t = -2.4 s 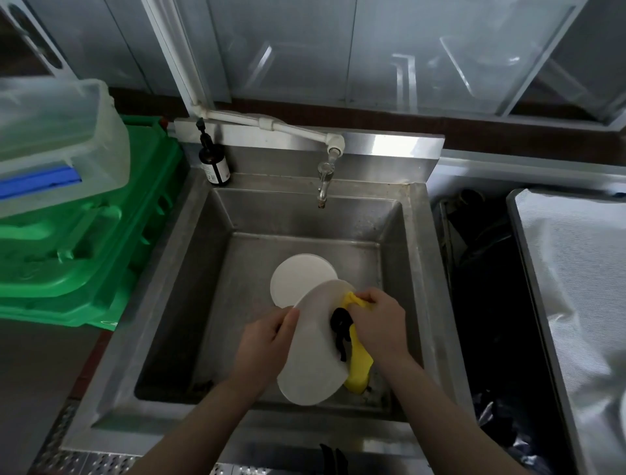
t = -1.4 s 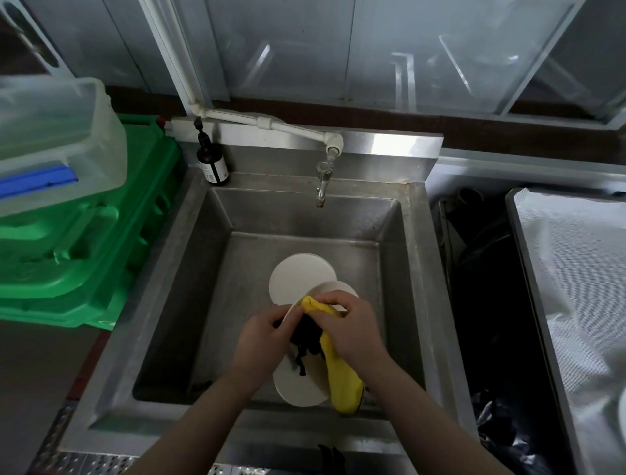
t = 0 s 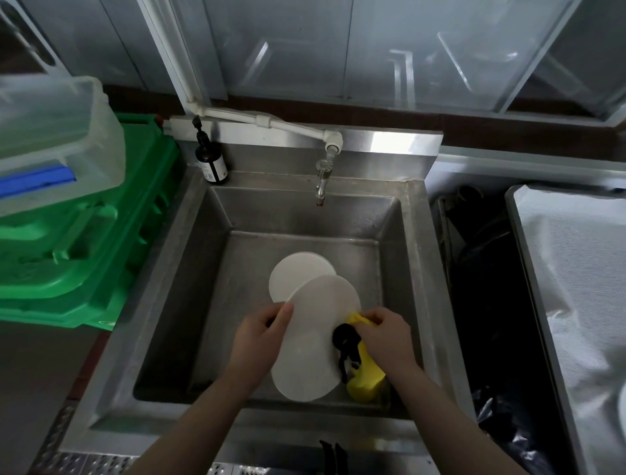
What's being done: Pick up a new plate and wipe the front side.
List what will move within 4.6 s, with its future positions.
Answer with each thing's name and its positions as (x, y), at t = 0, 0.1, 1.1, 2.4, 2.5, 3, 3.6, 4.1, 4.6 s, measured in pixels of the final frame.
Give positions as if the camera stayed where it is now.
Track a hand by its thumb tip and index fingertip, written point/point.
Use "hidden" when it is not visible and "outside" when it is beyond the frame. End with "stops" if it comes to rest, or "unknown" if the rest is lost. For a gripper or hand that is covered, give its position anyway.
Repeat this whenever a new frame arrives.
white plate: (315, 338) (316, 338) (313, 346) (320, 331) (320, 333) (324, 337) (326, 320) (332, 317) (331, 322)
yellow and black cloth: (360, 359) (353, 356) (327, 359) (347, 328) (348, 334) (367, 354) (359, 337) (315, 356) (326, 360)
left hand: (290, 302)/(301, 313) (292, 303)/(305, 311) (287, 309)/(299, 319) (283, 304)/(298, 307) (282, 307)/(296, 311) (284, 316)/(296, 316) (288, 310)/(298, 304) (294, 308)/(308, 303) (289, 308)/(303, 304)
right hand: (356, 320)/(355, 318) (348, 318)/(346, 316) (306, 307)/(302, 304) (330, 332)/(346, 312) (337, 341)/(347, 314) (369, 326)/(367, 304) (358, 313)/(356, 296) (312, 320)/(301, 312) (321, 325)/(311, 313)

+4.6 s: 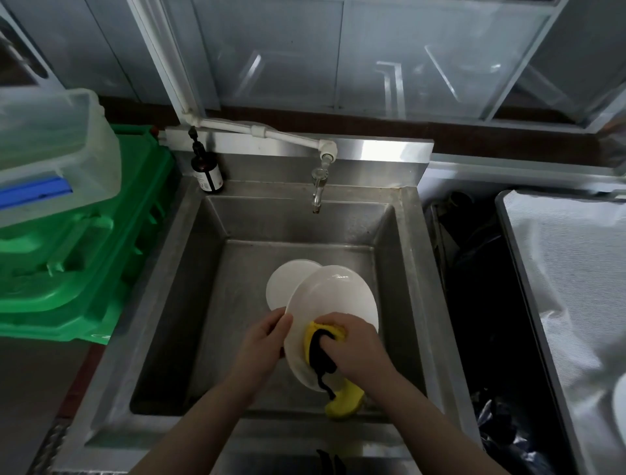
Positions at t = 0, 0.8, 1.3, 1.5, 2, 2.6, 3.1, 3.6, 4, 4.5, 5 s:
white plate: (331, 328) (318, 342) (323, 338) (323, 332) (330, 331) (326, 327) (324, 325) (312, 313) (309, 315) (326, 315) (327, 318)
yellow and black cloth: (327, 366) (369, 375) (357, 381) (336, 382) (319, 380) (334, 379) (369, 382) (352, 387) (329, 386) (318, 382) (356, 382)
left hand: (289, 315)/(302, 310) (276, 322)/(287, 317) (280, 328)/(292, 320) (282, 326)/(293, 319) (293, 327)/(302, 320) (281, 321)/(292, 314) (279, 318)/(292, 311) (268, 314)/(280, 308) (268, 318)/(281, 312) (281, 320)/(294, 315) (281, 317)/(294, 311)
right hand: (321, 331)/(311, 320) (369, 338)/(362, 333) (353, 344)/(347, 336) (335, 347)/(328, 336) (310, 345)/(300, 339) (328, 352)/(319, 341) (359, 350)/(352, 343) (346, 352)/(338, 349) (322, 351)/(315, 346) (309, 351)/(301, 343) (350, 356)/(344, 349)

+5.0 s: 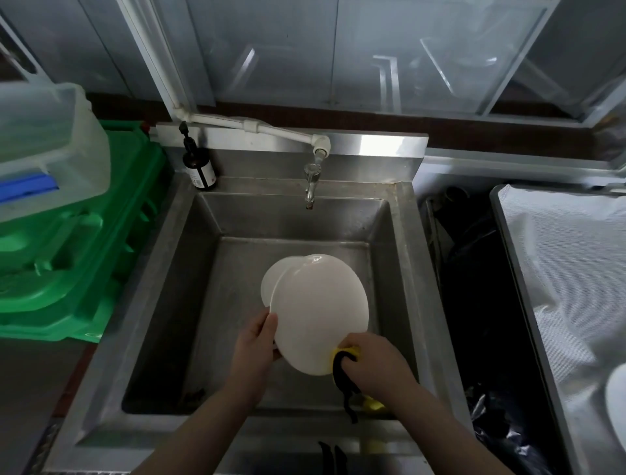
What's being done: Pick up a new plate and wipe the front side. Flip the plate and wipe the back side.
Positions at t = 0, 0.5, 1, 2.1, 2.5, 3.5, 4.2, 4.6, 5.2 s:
white plate: (319, 314) (314, 298) (329, 306) (344, 318) (337, 321) (343, 344) (318, 337) (301, 337) (293, 338)
yellow and black cloth: (348, 379) (407, 360) (436, 345) (443, 345) (443, 345) (443, 345) (443, 345) (430, 347) (424, 350)
left hand: (273, 314)/(286, 308) (260, 303)/(271, 295) (278, 305)/(290, 299) (289, 311)/(301, 305) (296, 317)/(299, 308) (278, 298)/(308, 301) (266, 303)/(288, 304) (249, 308)/(274, 310) (238, 307)/(264, 314)
right hand: (343, 353)/(337, 345) (405, 328)/(416, 317) (468, 323)/(484, 314) (400, 300)/(383, 307) (406, 296)/(380, 306) (392, 299)/(380, 304) (391, 314)/(384, 312) (384, 358)/(377, 345) (387, 372)/(388, 365)

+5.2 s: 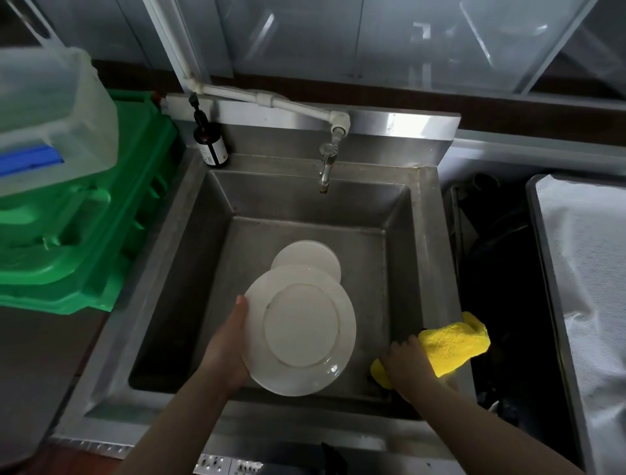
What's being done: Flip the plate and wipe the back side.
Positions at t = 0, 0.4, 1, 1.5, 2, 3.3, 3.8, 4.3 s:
white plate: (298, 330) (294, 328) (313, 339) (315, 343) (314, 357) (305, 350) (309, 345) (312, 339)
yellow and black cloth: (436, 350) (418, 338) (404, 329) (419, 344) (358, 330) (325, 309) (313, 322) (351, 327)
left hand: (243, 295)/(269, 303) (240, 290)/(265, 304) (262, 294)/(284, 301) (276, 293)/(294, 312) (287, 309)/(306, 323) (285, 301)/(301, 317) (272, 302)/(292, 319) (268, 300)/(290, 306)
right hand: (395, 367)/(397, 360) (400, 334)/(385, 309) (386, 315)/(402, 321) (375, 306)/(375, 288) (311, 326)/(307, 284) (320, 308)/(326, 280) (307, 330)/(305, 292) (348, 334)/(350, 303)

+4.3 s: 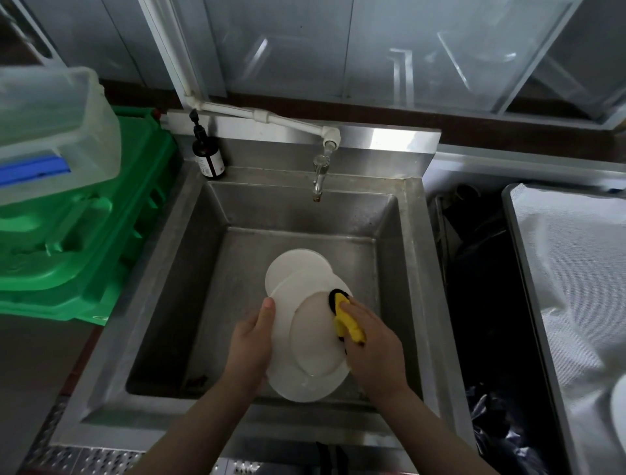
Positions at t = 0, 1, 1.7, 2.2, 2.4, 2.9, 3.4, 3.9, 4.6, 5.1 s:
white plate: (309, 335) (324, 329) (319, 318) (318, 319) (320, 317) (318, 318) (314, 313) (306, 312) (300, 305) (305, 308)
yellow and black cloth: (346, 319) (337, 318) (303, 343) (350, 310) (358, 306) (374, 327) (343, 315) (310, 332) (289, 350) (320, 330)
left hand: (267, 298)/(287, 305) (290, 307)/(307, 306) (276, 303)/(297, 307) (276, 300)/(296, 301) (277, 302)/(298, 301) (270, 300)/(292, 298) (265, 300)/(287, 296) (260, 304)/(286, 303) (251, 302)/(278, 306) (258, 299)/(279, 300)
right hand: (343, 330)/(344, 302) (329, 324)/(335, 299) (302, 362)/(292, 325) (346, 320)/(346, 296) (354, 313)/(355, 291) (376, 311)/(373, 291) (339, 320)/(340, 297) (303, 339)/(303, 314) (296, 373)/(277, 339) (318, 334)/(314, 310)

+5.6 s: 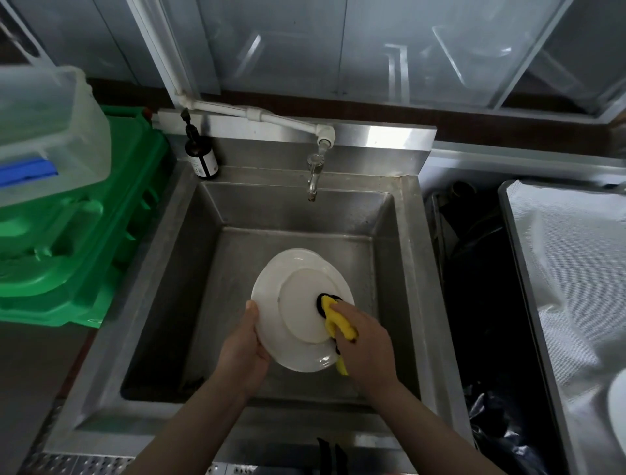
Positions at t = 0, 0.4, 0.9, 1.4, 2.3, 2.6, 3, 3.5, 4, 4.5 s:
white plate: (302, 312) (304, 314) (302, 315) (289, 309) (292, 302) (292, 306) (301, 308) (308, 314) (319, 324) (322, 324)
yellow and black cloth: (336, 323) (357, 319) (354, 323) (324, 344) (302, 358) (342, 340) (367, 329) (416, 332) (431, 348) (428, 351)
left hand: (254, 301)/(273, 299) (253, 302)/(272, 299) (253, 304)/(271, 305) (238, 309)/(257, 305) (243, 306)/(265, 301) (242, 307)/(261, 300) (250, 304)/(269, 298) (256, 298)/(272, 298) (267, 299)/(289, 296) (269, 298)/(291, 295)
right hand: (333, 325)/(332, 304) (359, 310)/(354, 292) (356, 321)/(350, 301) (322, 347)/(319, 325) (309, 375)/(293, 348) (341, 344)/(334, 321) (370, 327)/(360, 306) (422, 311)/(437, 286) (467, 315)/(472, 305) (452, 323)/(468, 308)

